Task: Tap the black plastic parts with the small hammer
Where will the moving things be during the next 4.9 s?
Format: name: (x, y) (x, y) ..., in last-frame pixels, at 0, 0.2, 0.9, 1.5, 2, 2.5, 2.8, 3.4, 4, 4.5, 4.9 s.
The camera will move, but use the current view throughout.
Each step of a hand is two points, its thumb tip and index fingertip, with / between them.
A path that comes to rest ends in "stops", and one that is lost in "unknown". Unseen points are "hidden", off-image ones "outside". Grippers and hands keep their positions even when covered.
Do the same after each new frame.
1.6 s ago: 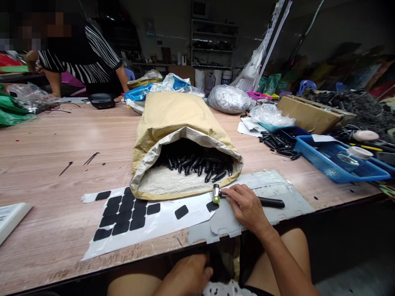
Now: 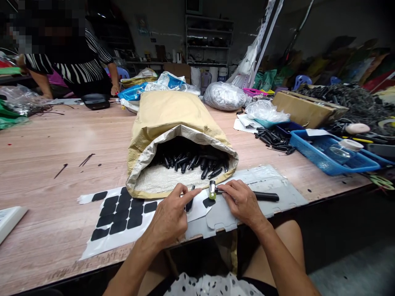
small hammer with yellow-green face and black handle: (243, 194) (242, 195) (242, 194) (237, 208) (236, 209) (243, 210) (246, 215) (242, 216) (238, 213) (253, 209) (230, 211)
left hand: (181, 211)/(198, 192) (179, 203)/(194, 197) (188, 205)/(190, 203) (188, 207)/(191, 202) (189, 207)/(191, 203) (189, 207)/(192, 203) (189, 205)/(192, 201) (189, 202)/(190, 201) (189, 200)/(192, 200) (186, 197)/(186, 205) (190, 205)/(191, 200)
right hand: (226, 193)/(218, 187) (225, 192)/(218, 187) (226, 193)/(218, 187) (220, 197)/(210, 187) (219, 202)/(205, 190) (225, 195)/(214, 186) (227, 198)/(218, 189) (223, 201)/(213, 191) (222, 203)/(207, 192) (234, 199)/(224, 191) (213, 201)/(203, 192)

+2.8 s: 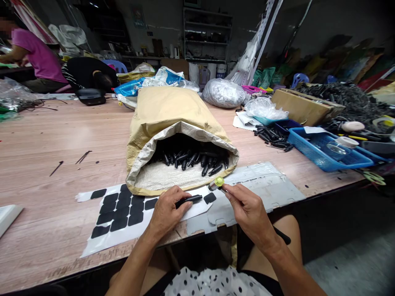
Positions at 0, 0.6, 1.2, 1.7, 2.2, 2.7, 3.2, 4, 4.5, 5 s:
small hammer with yellow-green face and black handle: (248, 210) (243, 211) (240, 208) (254, 205) (232, 207) (228, 211) (242, 208) (251, 191) stops
left hand: (190, 202)/(193, 198) (190, 199)/(191, 198) (190, 196)/(193, 197) (187, 193)/(187, 201) (191, 202)/(192, 197) stops
right hand: (229, 193)/(220, 186) (225, 196)/(215, 188) (223, 199)/(209, 188) (235, 195)/(225, 187) (215, 197)/(205, 188) (212, 204)/(198, 195) (224, 198)/(213, 189) (232, 184)/(225, 179) stops

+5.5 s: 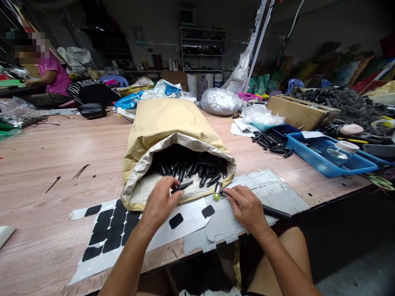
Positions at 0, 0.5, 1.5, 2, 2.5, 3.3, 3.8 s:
small hammer with yellow-green face and black handle: (251, 203) (251, 204) (221, 225) (232, 217) (237, 203) stops
black plastic part: (181, 187) (189, 210) (182, 211) (187, 211) (187, 209) hidden hidden
left hand: (181, 190)/(179, 187) (190, 216)/(188, 210) (189, 213)/(188, 214) (187, 215)/(188, 211) (187, 210)/(188, 210) (202, 281)/(205, 265) (196, 177)/(193, 178)
right hand: (231, 196)/(224, 190) (229, 196)/(223, 188) (202, 216)/(188, 203) (213, 204)/(202, 193) (217, 195)/(209, 189) (217, 196)/(213, 191) (217, 196)/(213, 191)

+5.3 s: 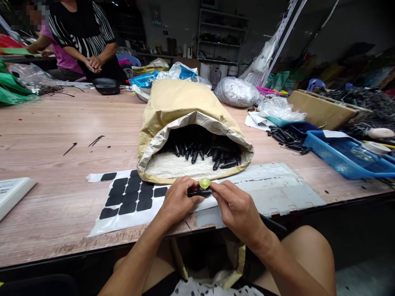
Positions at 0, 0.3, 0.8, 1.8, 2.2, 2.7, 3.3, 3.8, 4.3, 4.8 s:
small hammer with yellow-green face and black handle: (241, 206) (249, 205) (253, 189) (252, 185) (253, 184) (252, 184) (253, 185) (260, 186) (241, 199) (248, 203)
black plastic part: (199, 193) (199, 193) (199, 193) (199, 192) (234, 261) hidden hidden hidden hidden hidden
black plastic part: hidden hidden hidden hidden hidden hidden (193, 156) (201, 190) stops
left hand: (201, 196)/(199, 193) (200, 197)/(200, 191) (197, 197)/(202, 191) (201, 194)/(203, 188) (229, 265)/(231, 258) (223, 272)/(227, 259) (194, 162)/(191, 162) (200, 193)/(200, 189) stops
right hand: (218, 194)/(206, 183) (224, 191)/(213, 180) (231, 181)/(224, 176) (233, 182)/(225, 176) (232, 182)/(225, 176) (232, 182)/(225, 176) (232, 182)/(225, 176) (241, 178)/(235, 168) (220, 191)/(209, 180) (229, 193)/(216, 182)

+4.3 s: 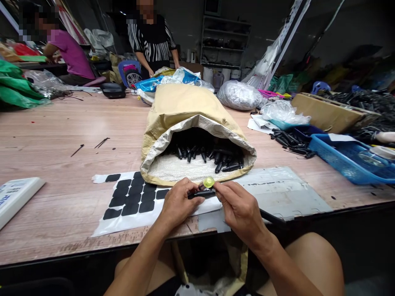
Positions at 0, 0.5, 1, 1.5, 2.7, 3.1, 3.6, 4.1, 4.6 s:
small hammer with yellow-green face and black handle: (243, 203) (249, 207) (254, 192) (256, 192) (257, 193) (257, 192) (257, 192) (257, 195) (248, 206)
black plastic part: hidden hidden hidden hidden hidden (224, 156) (216, 163) (202, 196) (200, 194)
left hand: (201, 198)/(200, 195) (201, 197)/(201, 193) (201, 197)/(200, 192) (201, 189)/(199, 190) (228, 271)/(229, 262) (224, 154)/(224, 152) (216, 166)/(215, 163) (205, 199)/(205, 194) (201, 198)/(203, 194)
right hand: (222, 195)/(210, 183) (231, 197)/(217, 185) (235, 186)/(225, 180) (234, 186)/(229, 181) (235, 186)/(230, 181) (234, 186)/(229, 181) (234, 186)/(229, 181) (234, 185)/(228, 179) (224, 194)/(213, 184)

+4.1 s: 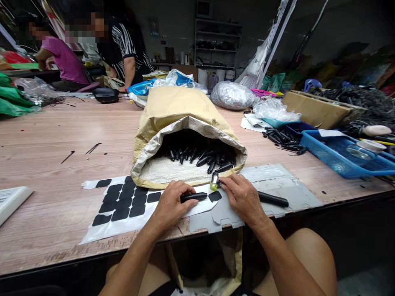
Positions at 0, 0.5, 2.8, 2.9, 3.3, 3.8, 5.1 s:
small hammer with yellow-green face and black handle: (248, 193) (236, 205) (249, 195) (248, 194) (248, 194) (249, 195) (235, 203)
black plastic part: hidden hidden hidden hidden hidden (199, 169) (192, 194)
left hand: (197, 200)/(197, 195) (192, 199)/(195, 194) (209, 247)/(215, 236) (212, 256)/(216, 240) (209, 175)/(209, 176) (195, 175)/(193, 173) (190, 197)/(194, 192)
right hand: (225, 184)/(219, 179) (213, 194)/(202, 185) (224, 187)/(219, 182) (224, 187)/(219, 182) (224, 187)/(219, 182) (224, 187)/(219, 182) (212, 193)/(202, 184)

